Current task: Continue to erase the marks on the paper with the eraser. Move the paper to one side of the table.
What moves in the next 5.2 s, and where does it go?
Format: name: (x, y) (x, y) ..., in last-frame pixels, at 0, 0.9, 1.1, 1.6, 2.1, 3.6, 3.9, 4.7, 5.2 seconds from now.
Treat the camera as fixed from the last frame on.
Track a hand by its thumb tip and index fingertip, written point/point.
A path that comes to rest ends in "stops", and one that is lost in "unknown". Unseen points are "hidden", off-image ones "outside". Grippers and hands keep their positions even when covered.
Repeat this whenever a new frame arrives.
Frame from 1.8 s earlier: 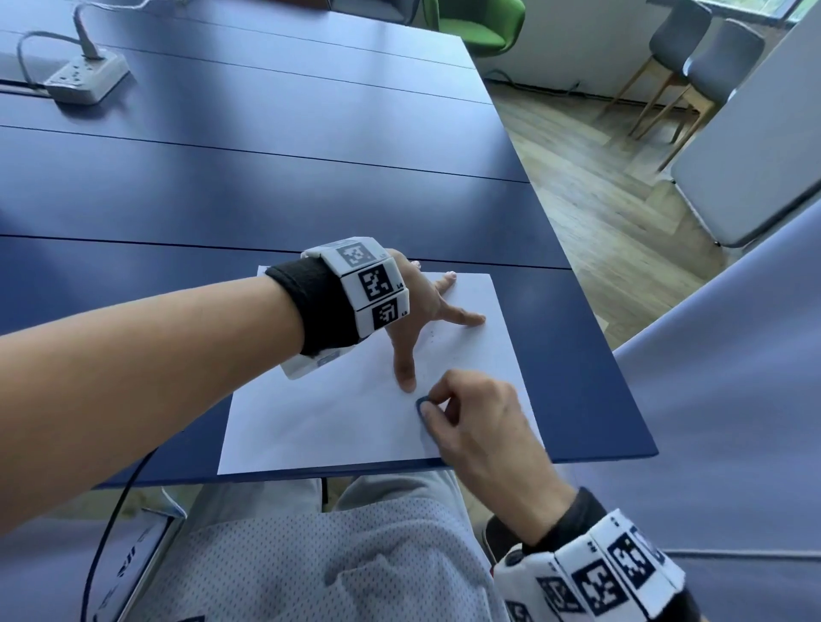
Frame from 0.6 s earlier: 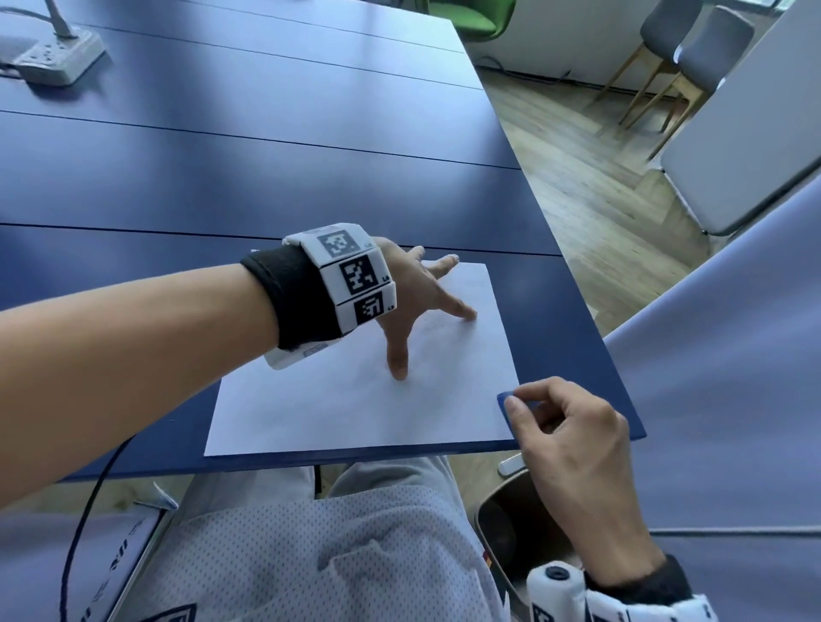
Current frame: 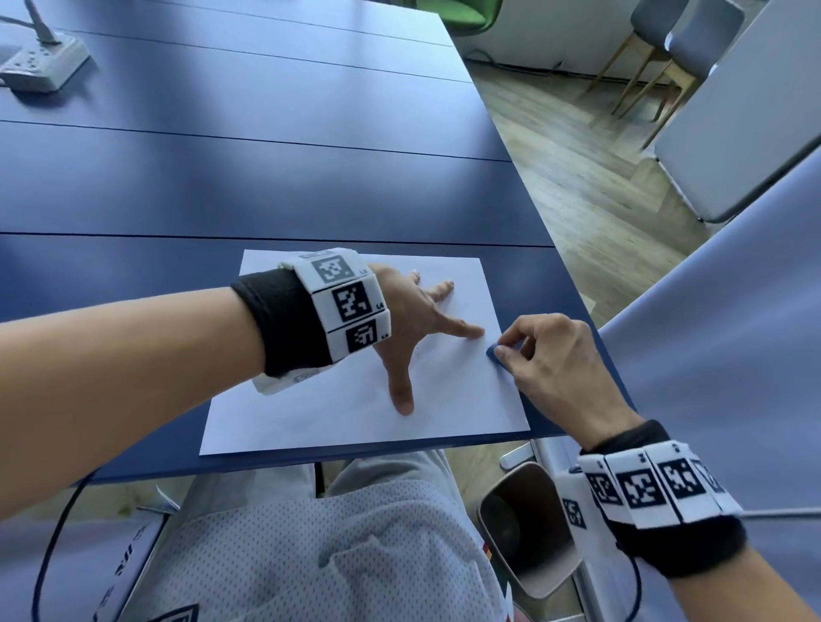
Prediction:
white sheet of paper: (363, 363) (363, 363) (363, 363) (363, 363) (363, 363) (363, 363) (363, 363) (357, 321) (292, 244)
blue eraser: (493, 353) (483, 361) (480, 368) (435, 392) (419, 408) (517, 304) stops
left hand: (415, 417)/(485, 321) (407, 425)/(471, 306) (406, 425)/(472, 306) (409, 427)/(475, 307) (408, 434)/(480, 313) (396, 419)/(444, 288) (383, 417)/(424, 282) (371, 386)/(390, 251) (133, 215)/(126, 237)
right hand: (493, 344)/(499, 348) (485, 348)/(481, 350) (479, 360)/(479, 361) (436, 378)/(439, 381) (425, 393)/(427, 395) (524, 297)/(521, 304) (487, 278)/(485, 268) (460, 253)/(449, 245) (447, 180)/(442, 139)

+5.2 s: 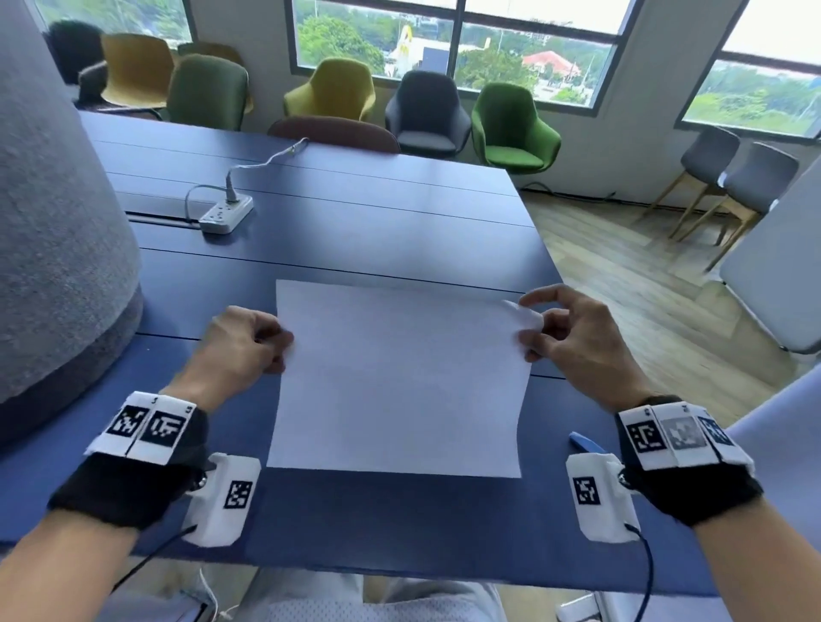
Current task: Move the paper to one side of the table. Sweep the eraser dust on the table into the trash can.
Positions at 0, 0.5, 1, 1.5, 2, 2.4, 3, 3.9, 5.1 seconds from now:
white sheet of paper: (399, 378) (361, 317) (344, 310) (361, 300) (479, 295) (495, 317) (502, 334) stops
blue eraser: (586, 444) (586, 444) (586, 444) (586, 444) (587, 438) (561, 333) (552, 341) stops
left hand: (283, 340)/(279, 358) (238, 305)/(247, 308) (218, 302)/(226, 311) (233, 270)/(245, 284) (377, 252)/(374, 255) (428, 281)/(427, 278) (390, 293)/(373, 302) (482, 459)/(439, 406) (374, 408)/(316, 395)
right hand: (522, 335)/(519, 305) (485, 300)/(489, 254) (476, 290)/(479, 244) (524, 329)/(535, 303) (614, 459)/(602, 452) (564, 338)/(564, 335) (556, 361)/(558, 353) (593, 478)/(568, 476) (582, 506)/(558, 508)

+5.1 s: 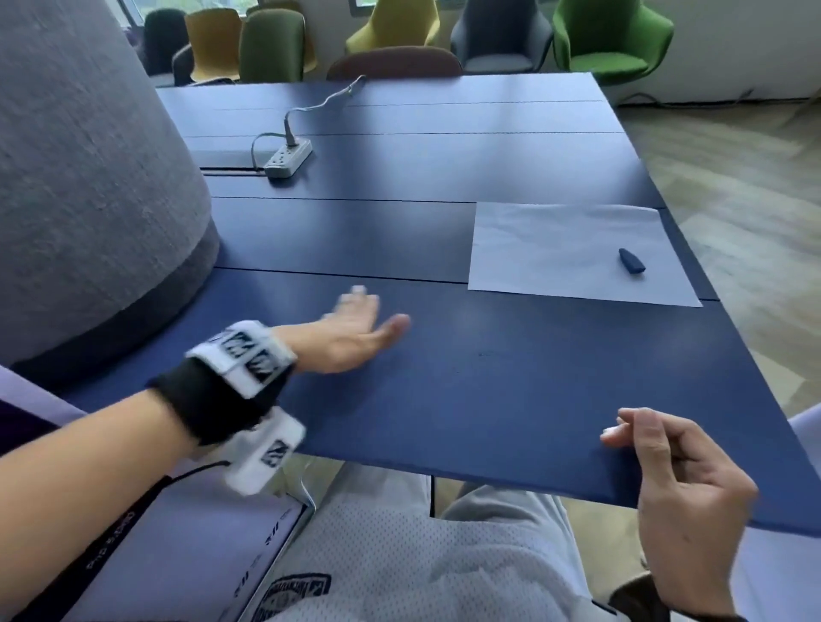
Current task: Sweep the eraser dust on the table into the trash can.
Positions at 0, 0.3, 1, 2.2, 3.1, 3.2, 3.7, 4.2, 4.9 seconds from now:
left hand: (417, 316)/(368, 314) (403, 346)/(354, 327) (418, 366)/(353, 342) (554, 383)/(508, 313) (549, 385)/(469, 342) (613, 390)/(515, 345) (667, 373)/(633, 324) (674, 482)/(696, 405) (687, 412)/(683, 338)
right hand: (652, 417)/(624, 420) (649, 417)/(620, 420) (686, 422)/(639, 424) (719, 432)/(653, 427) outside outside outside outside/(794, 514) outside/(788, 522)

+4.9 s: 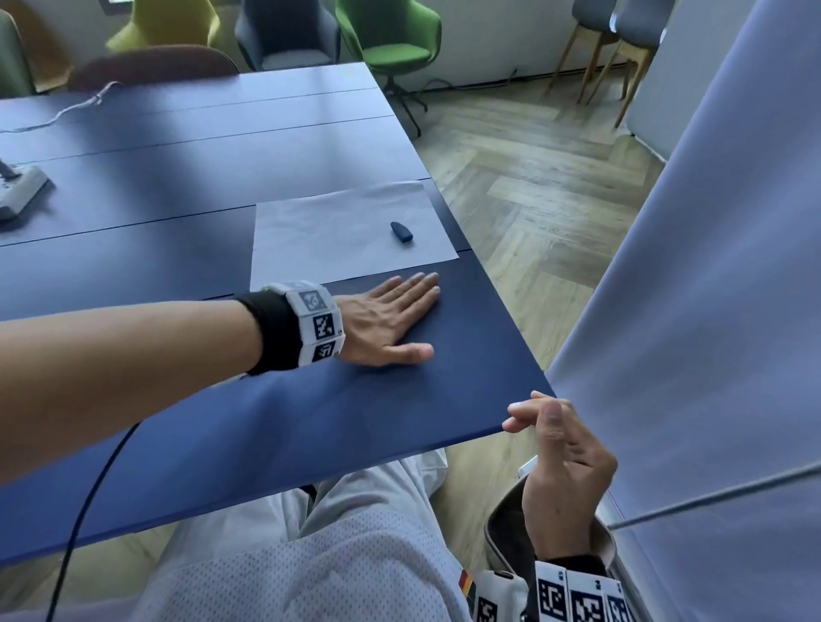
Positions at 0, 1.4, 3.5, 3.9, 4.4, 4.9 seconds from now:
small brown trash can: (520, 532) (520, 532) (539, 533) (532, 494) (574, 429) (596, 438)
left hand: (438, 355)/(440, 290) (435, 322)/(415, 294) (420, 328)/(428, 304) (433, 339)/(428, 310) (418, 388)/(364, 332) (587, 428)/(550, 355)
right hand: (559, 408)/(510, 418) (565, 410)/(517, 418) (541, 591)/(551, 611) (546, 532)/(547, 532) (582, 480)/(584, 503) (572, 508)/(579, 540)

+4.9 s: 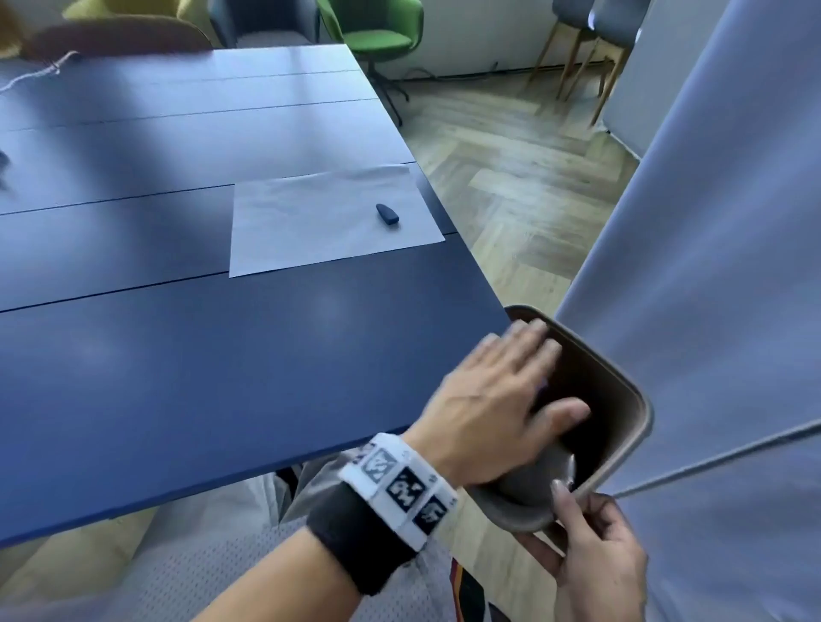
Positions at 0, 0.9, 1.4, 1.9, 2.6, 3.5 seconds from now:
small brown trash can: (584, 410) (562, 414) (541, 417) (543, 419) (534, 345) (513, 474)
left hand: (576, 400)/(538, 333) (529, 390)/(445, 333) (394, 347)/(312, 323) (436, 337)/(361, 307) (627, 406)/(607, 369) (467, 333)/(432, 318)
right hand: (557, 482)/(564, 512) (543, 484)/(547, 509) (535, 483)/(543, 506) (535, 485)/(545, 506) (535, 482)/(540, 495) (512, 521)/(523, 517)

